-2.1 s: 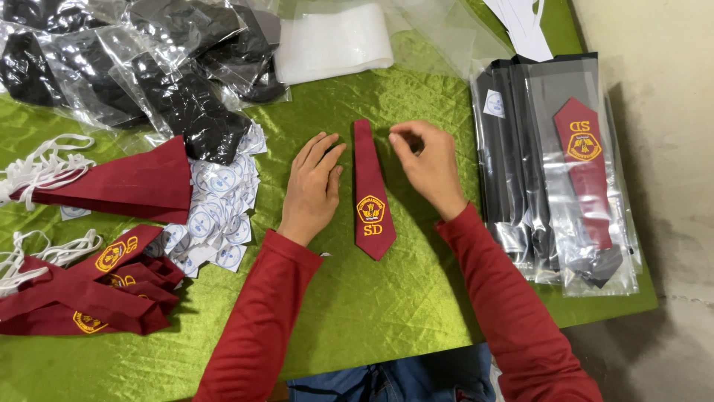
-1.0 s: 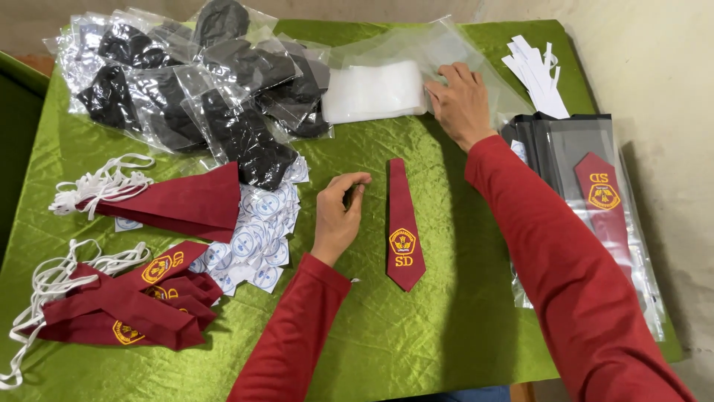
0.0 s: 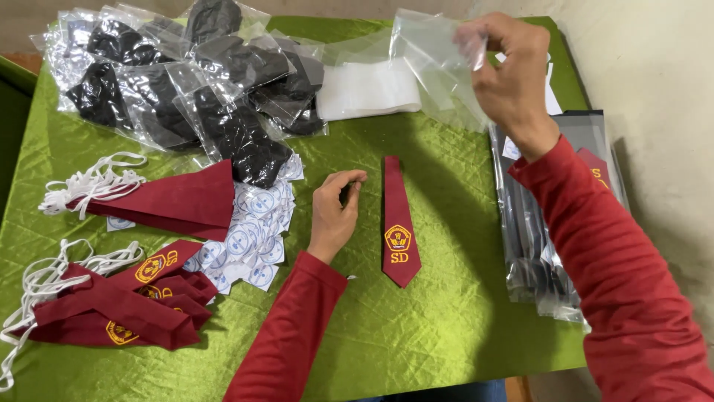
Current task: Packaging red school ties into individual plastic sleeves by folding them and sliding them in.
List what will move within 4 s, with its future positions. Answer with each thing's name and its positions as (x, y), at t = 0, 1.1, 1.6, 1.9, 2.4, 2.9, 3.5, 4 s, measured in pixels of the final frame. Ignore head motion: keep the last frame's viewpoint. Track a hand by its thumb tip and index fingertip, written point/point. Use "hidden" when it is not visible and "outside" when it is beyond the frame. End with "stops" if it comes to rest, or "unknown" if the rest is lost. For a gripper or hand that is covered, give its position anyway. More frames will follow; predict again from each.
clear plastic sleeve: (435, 58) hidden (370, 134) (373, 132) (379, 117) (383, 101) stops
left hand: (358, 187)/(365, 174) (359, 168)/(356, 151) (329, 155)/(349, 147) (355, 164)/(341, 145) (362, 155)/(349, 141) (367, 149)/(360, 136) stops

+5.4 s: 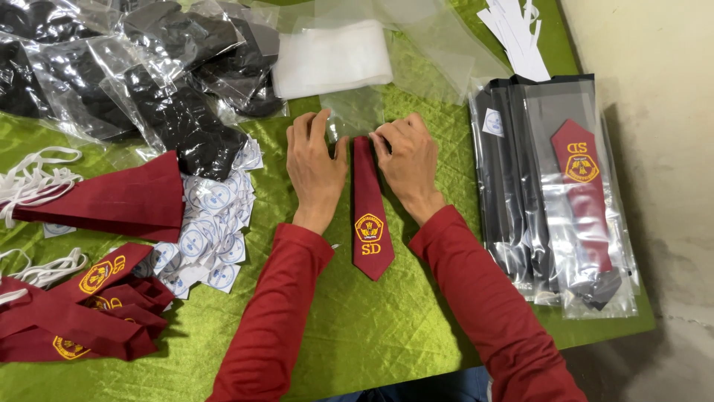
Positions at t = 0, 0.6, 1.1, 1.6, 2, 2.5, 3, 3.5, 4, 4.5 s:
clear plastic sleeve: (353, 76) (352, 75) (363, 91) (345, 118) (352, 140) (351, 157) (354, 164) (358, 174) (362, 183) (355, 185)
red school tie with yellow SD emblem: (368, 210) (368, 210) (368, 210) (368, 210) (368, 210) (368, 225) (369, 220) (371, 216) stops
left hand: (342, 140)/(326, 113) (337, 145)/(333, 124) (335, 157)/(339, 136) (337, 199)/(344, 177) (339, 219)/(346, 199) (342, 238)/(350, 219) (341, 247)/(357, 234) (345, 270)/(364, 260) (349, 284)/(372, 278) (348, 293)/(373, 285)
right hand: (372, 134)/(380, 141) (377, 142)/(383, 146) (385, 157)/(388, 159) (388, 185)/(391, 184) (392, 208)/(395, 209) (378, 258)/(387, 234) (373, 301)/(382, 244) (373, 296)/(384, 243) (374, 288)/(386, 245) (376, 289)/(386, 255)

